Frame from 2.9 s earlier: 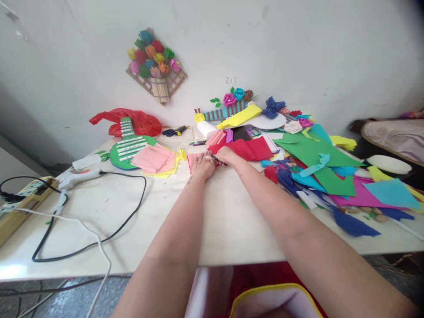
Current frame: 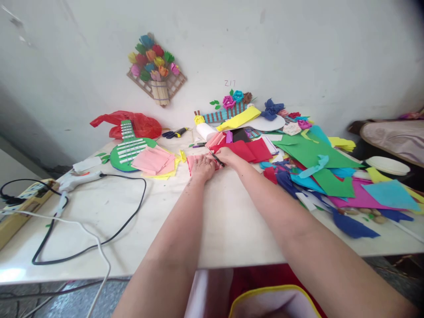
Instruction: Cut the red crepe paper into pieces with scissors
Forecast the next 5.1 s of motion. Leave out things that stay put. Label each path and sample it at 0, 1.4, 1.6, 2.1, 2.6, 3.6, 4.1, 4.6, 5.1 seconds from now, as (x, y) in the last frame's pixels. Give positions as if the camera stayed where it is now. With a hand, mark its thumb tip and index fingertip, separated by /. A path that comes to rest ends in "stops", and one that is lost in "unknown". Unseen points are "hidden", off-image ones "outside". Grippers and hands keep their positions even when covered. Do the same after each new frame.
black-handled scissors: (217, 159) (232, 150) (229, 153) (226, 156) (229, 158) (235, 164) stops
pink crepe paper square: (193, 162) (199, 158) (198, 157) (200, 155) (201, 152) (165, 152) (161, 157) (156, 162) (156, 162)
red crepe paper piece: (189, 166) hidden hidden hidden hidden hidden (208, 159) (211, 161) (216, 161)
left hand: (213, 163)/(211, 159) (190, 154)/(186, 153) (192, 153)/(183, 148) (195, 150)/(191, 150) (193, 146)/(191, 150) (154, 155)/(153, 153) unknown
right hand: (205, 155)/(212, 160) (217, 148)/(221, 152) (220, 160)/(228, 156) (225, 163)/(227, 157) (209, 150)/(208, 153) unknown

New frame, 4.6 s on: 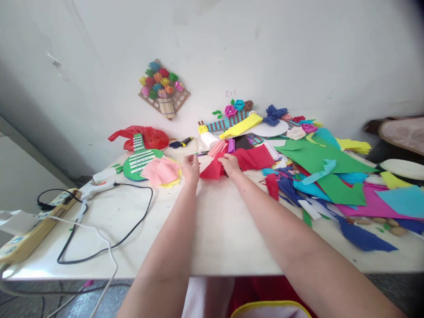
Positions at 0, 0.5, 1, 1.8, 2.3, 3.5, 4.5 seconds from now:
red crepe paper piece: (213, 169) (218, 169) (209, 165) (209, 166) (208, 167) (208, 165) (205, 163)
right hand: (220, 159)/(225, 162) (221, 156)/(226, 158) (218, 158)/(223, 161) (218, 156)/(221, 161) (218, 152)/(219, 158) (221, 150)/(218, 158) (229, 168)/(228, 165)

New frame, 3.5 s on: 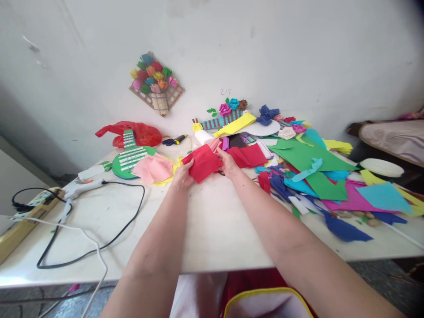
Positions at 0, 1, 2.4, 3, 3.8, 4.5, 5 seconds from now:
black-handled scissors: (220, 170) (222, 168) (225, 160) (218, 159) stops
right hand: (216, 148)/(212, 156) (223, 166)/(222, 163) (217, 159)/(221, 159) (213, 158)/(218, 163) stops

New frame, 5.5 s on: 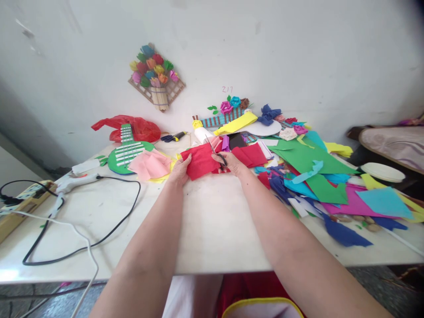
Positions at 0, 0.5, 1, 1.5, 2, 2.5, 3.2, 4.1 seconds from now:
red crepe paper piece: (200, 161) (200, 161) (199, 160) (195, 158) (187, 153) stops
left hand: (193, 155)/(194, 154) (193, 155)/(194, 155) (192, 155)/(193, 155) (187, 152)/(188, 152) (177, 151)/(178, 149) stops

